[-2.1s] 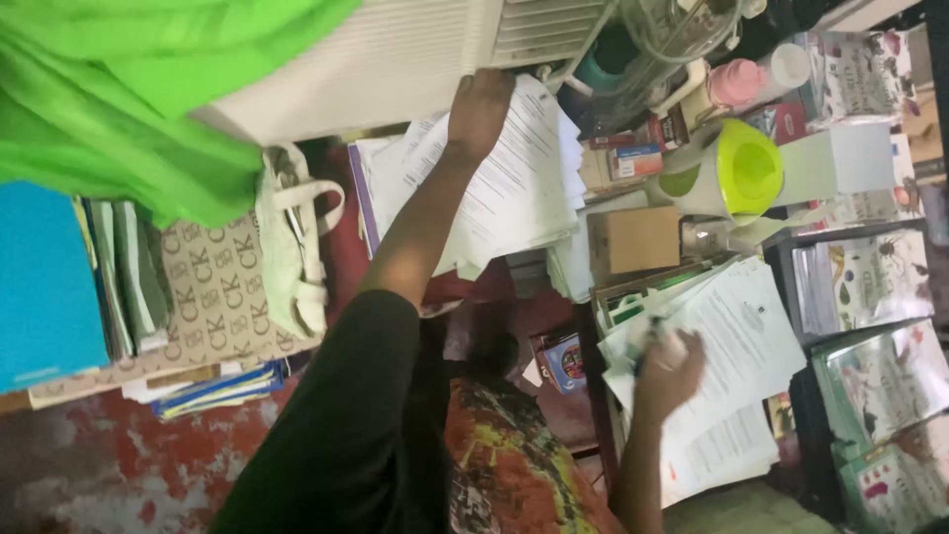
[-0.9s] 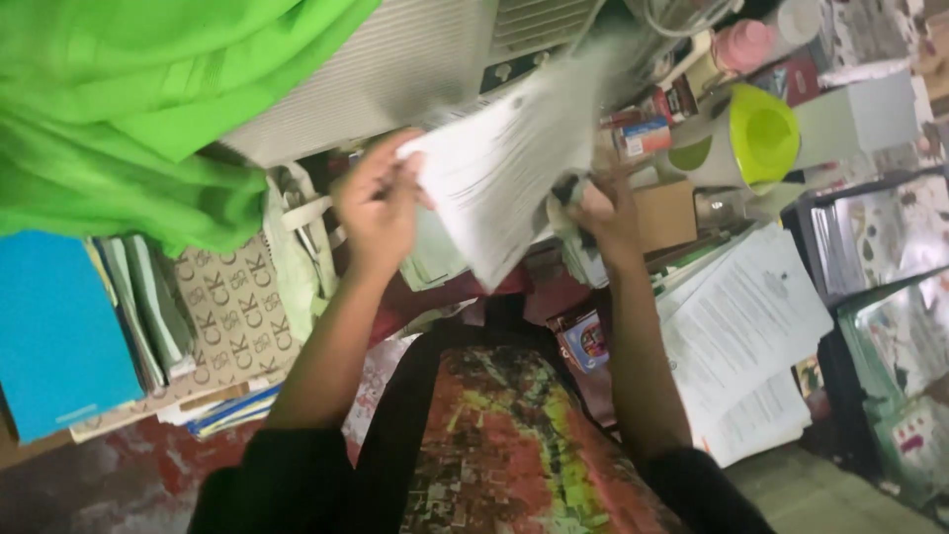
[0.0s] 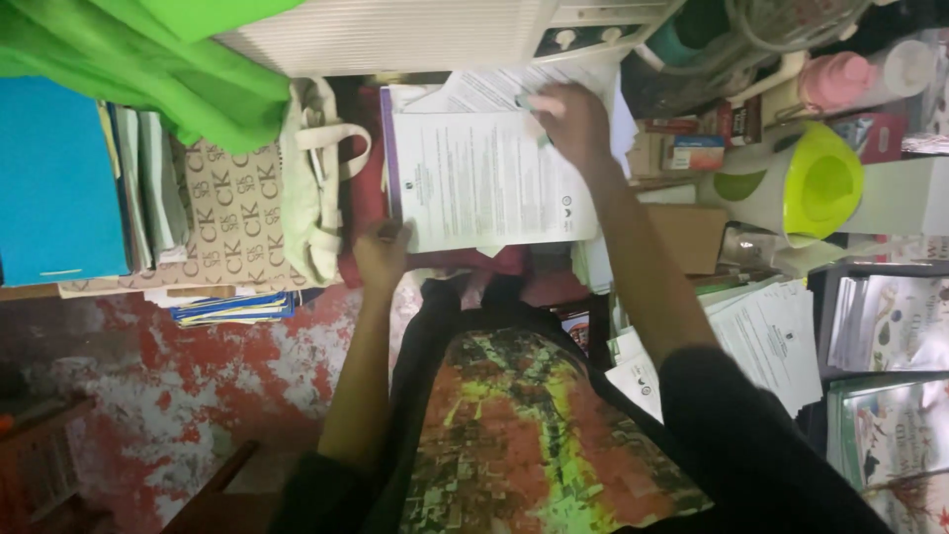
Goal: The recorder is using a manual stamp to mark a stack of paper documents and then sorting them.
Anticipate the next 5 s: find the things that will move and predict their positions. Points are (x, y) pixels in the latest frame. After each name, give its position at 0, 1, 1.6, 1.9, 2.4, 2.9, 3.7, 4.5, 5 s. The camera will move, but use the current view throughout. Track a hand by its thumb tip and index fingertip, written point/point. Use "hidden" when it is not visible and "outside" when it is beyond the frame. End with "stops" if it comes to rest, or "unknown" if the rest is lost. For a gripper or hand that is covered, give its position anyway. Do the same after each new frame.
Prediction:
small pink, green and black wiping cloth: (540, 113) (456, 244) (535, 204) (450, 250) (489, 184) (459, 183) (561, 148) (510, 145) (565, 145)
printed white paper sheet: (494, 179) (502, 174) (506, 169) (543, 185) (543, 203) (496, 176) (495, 190) stops
left hand: (407, 227)/(396, 225) (439, 219)/(427, 208) (420, 218)/(394, 214) (451, 196)/(457, 189) (472, 219)/(457, 205) (428, 217)/(441, 217) (428, 217)/(431, 215) (421, 195)/(430, 206) (425, 195)/(438, 210)
right hand: (542, 116)/(544, 90) (439, 235)/(444, 219) (539, 180)/(545, 162) (438, 256)/(435, 238) (512, 179)/(509, 162) (425, 211)/(430, 179) (528, 160)/(547, 123) (502, 147)/(515, 129) (528, 147)/(553, 122)

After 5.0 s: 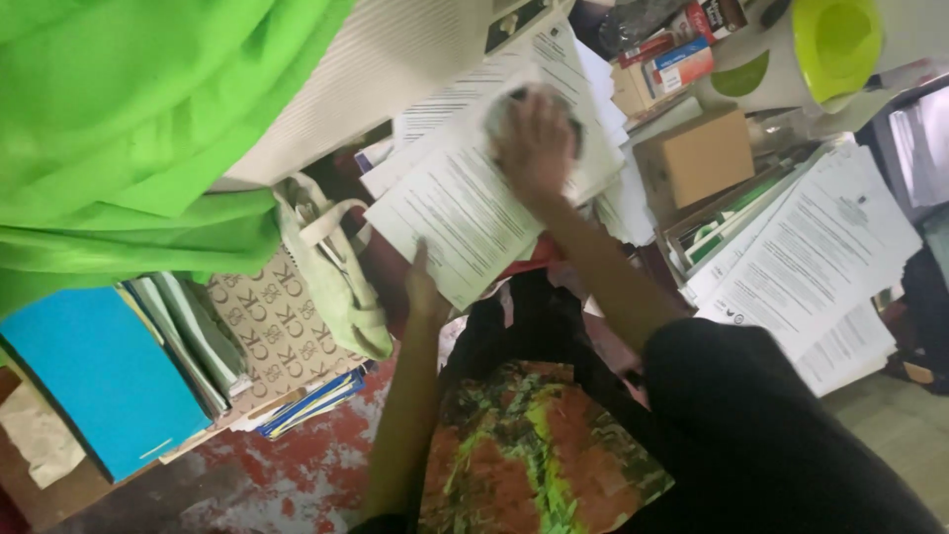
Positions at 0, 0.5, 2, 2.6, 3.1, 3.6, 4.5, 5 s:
small pink, green and black wiping cloth: (531, 125) (535, 167) (592, 129) (506, 181) (461, 226) (553, 84) (709, 67) (614, 108)
printed white paper sheet: (477, 199) (477, 188) (477, 194) (477, 200) (491, 207) (490, 207) (472, 191) (492, 185)
left hand: (422, 236)/(441, 242) (407, 246)/(434, 236) (422, 235)/(435, 238) (418, 247)/(437, 247) (433, 255)/(444, 258) (435, 250)/(445, 254) (479, 291)/(484, 273) (472, 267)/(488, 251)
right hand: (497, 144)/(509, 109) (514, 185)/(519, 163) (594, 139)/(592, 112) (480, 186)/(493, 179) (443, 223)/(433, 211) (523, 98)/(523, 80) (715, 98)/(721, 67) (632, 169)/(617, 160)

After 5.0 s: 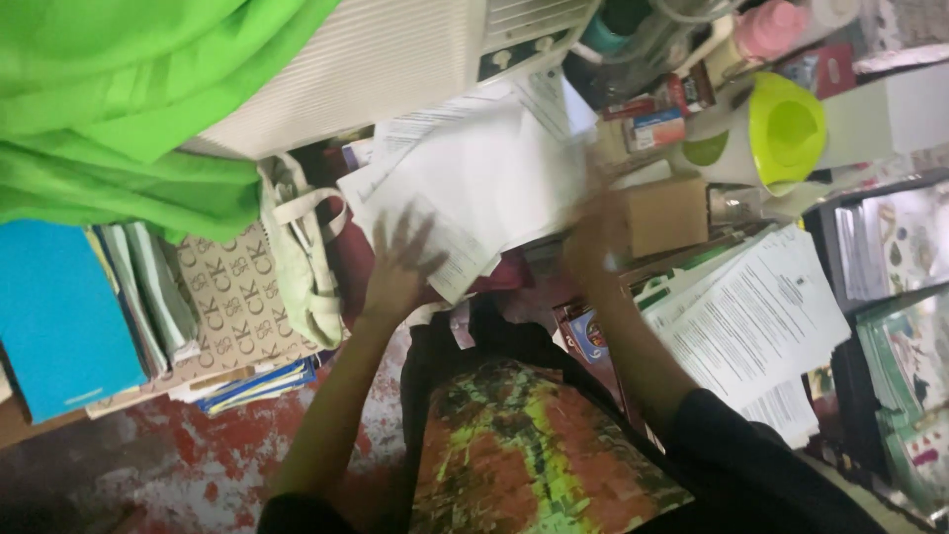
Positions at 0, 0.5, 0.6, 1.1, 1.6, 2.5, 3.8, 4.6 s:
small pink, green and black wiping cloth: (584, 151) (491, 172) (531, 139) (541, 150) (489, 176) (564, 121) (531, 151) (582, 151)
printed white paper sheet: (466, 200) (446, 199) (448, 191) (449, 187) (475, 197) (481, 221) (477, 205) (481, 203)
left hand: (433, 274)/(451, 261) (419, 281)/(442, 268) (407, 254)/(392, 238) (412, 228)/(406, 218) (422, 236)/(420, 248) (416, 244)/(420, 256) (418, 237)/(422, 254) (423, 230)/(426, 255)
right hand: (592, 209)/(581, 198) (462, 174)/(467, 165) (505, 144)/(508, 115) (532, 142)/(530, 121) (468, 169)/(477, 167) (575, 115)/(568, 97) (511, 153)/(510, 128) (569, 139)/(583, 129)

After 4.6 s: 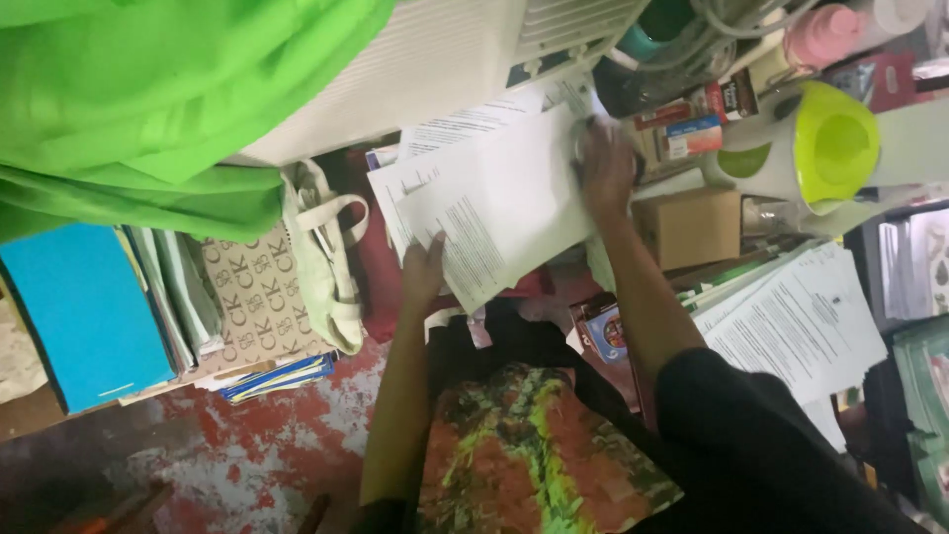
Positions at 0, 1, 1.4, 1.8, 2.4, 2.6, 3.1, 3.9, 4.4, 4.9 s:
small pink, green and black wiping cloth: (605, 151) (751, 119) (489, 238) (591, 117) (568, 125) (624, 158) (711, 261) (831, 401) (782, 330) (485, 234)
printed white paper sheet: (500, 205) (534, 198) (495, 171) (490, 193) (484, 217) (499, 230) (508, 322) (787, 333) stops
printed white paper sheet: (437, 169) (437, 169) (437, 169) (437, 169) (437, 169) (437, 169) (437, 169) (437, 169) (530, 264) (477, 241)
left hand: (441, 232)/(443, 256) (489, 294)/(529, 269) (454, 262)/(477, 241) (461, 285)/(475, 255) (452, 306)/(468, 281) (442, 296)/(458, 293) (562, 438)/(543, 426) (707, 334)/(706, 312) (421, 264)/(405, 264) (447, 251)/(440, 240)
right hand: (592, 140)/(606, 129) (779, 115)/(785, 93) (480, 248)/(475, 212) (611, 100)/(599, 95) (561, 119)/(557, 105) (619, 143)/(619, 137) (590, 359)/(586, 325) (852, 382)/(867, 386) (778, 322)/(806, 303) (476, 251)/(467, 224)

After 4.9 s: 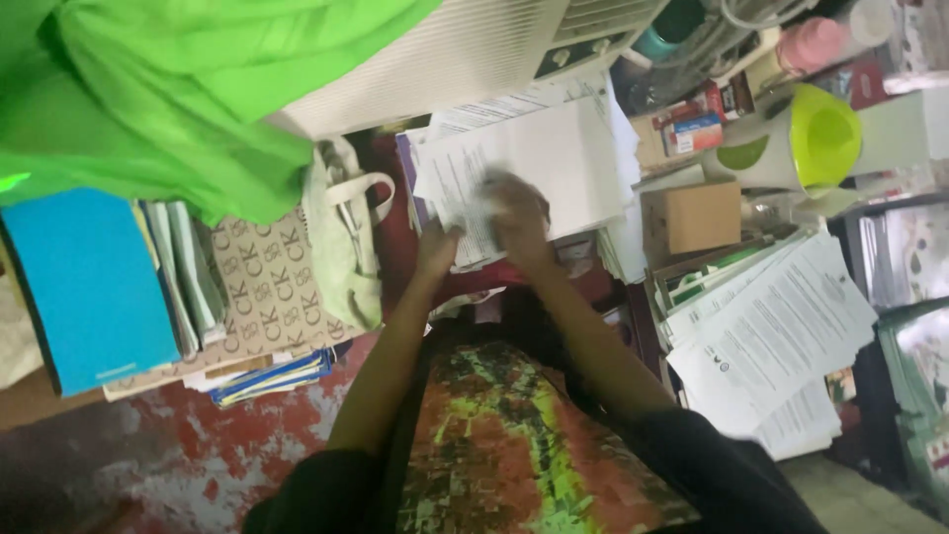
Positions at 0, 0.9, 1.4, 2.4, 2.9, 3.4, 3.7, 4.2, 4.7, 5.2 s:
small pink, green and black wiping cloth: (507, 200) (470, 194) (570, 119) (488, 191) (487, 169) (568, 109) (476, 213) (581, 131) (532, 131) (485, 228)
printed white paper sheet: (519, 175) (528, 105) (533, 62) (523, 115) (518, 114) (518, 107) (520, 104) (519, 109) (522, 137) (518, 147)
left hand: (461, 229)/(453, 221) (439, 235)/(440, 247) (451, 212)/(448, 234) (448, 240)/(441, 261) (426, 214)/(438, 233) (429, 205)/(432, 225) (428, 226)/(425, 225) (433, 217)/(434, 231) (440, 231)/(429, 231) (436, 252)/(423, 238)
right hand: (498, 216)/(490, 191) (448, 216)/(438, 192) (559, 117)/(561, 94) (478, 192)/(470, 169) (465, 179)/(466, 150) (555, 95)/(556, 79) (451, 219)/(447, 200) (584, 116)/(576, 106) (504, 134)/(513, 121) (451, 231)/(455, 219)

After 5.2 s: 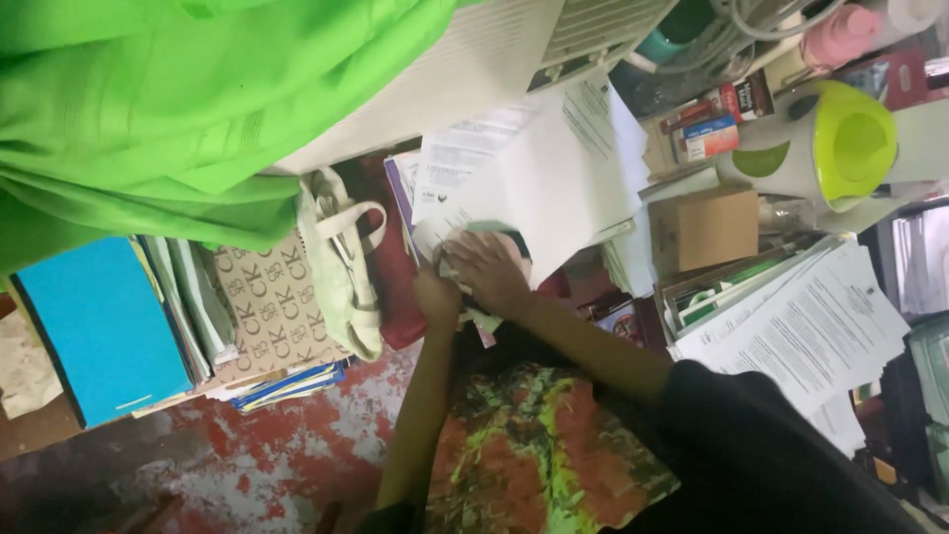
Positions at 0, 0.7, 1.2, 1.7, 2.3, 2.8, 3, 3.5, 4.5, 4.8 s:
small pink, green and black wiping cloth: (488, 260) (669, 130) (589, 191) (521, 243) (582, 149) (496, 188) (564, 132) (519, 236) (556, 131) (472, 244)
printed white paper sheet: (512, 208) (480, 211) (511, 194) (492, 203) (511, 222) (498, 215) (498, 217) (509, 220) (492, 217) (497, 215)
left hand: (441, 274)/(427, 260) (413, 280)/(423, 277) (471, 280)/(485, 261) (438, 232)/(442, 244) (462, 261)/(468, 271) (449, 262)/(454, 278) (448, 262)/(458, 277) (451, 263)/(444, 270) (440, 264)/(448, 261) (444, 276)/(451, 281)
right hand: (453, 266)/(456, 252) (685, 119)/(677, 114) (664, 189)/(677, 178) (496, 245)/(486, 225) (560, 139)/(572, 121) (467, 196)/(469, 165) (546, 121)/(553, 106) (492, 232)/(491, 204) (525, 127)/(524, 109) (438, 256)/(433, 248)

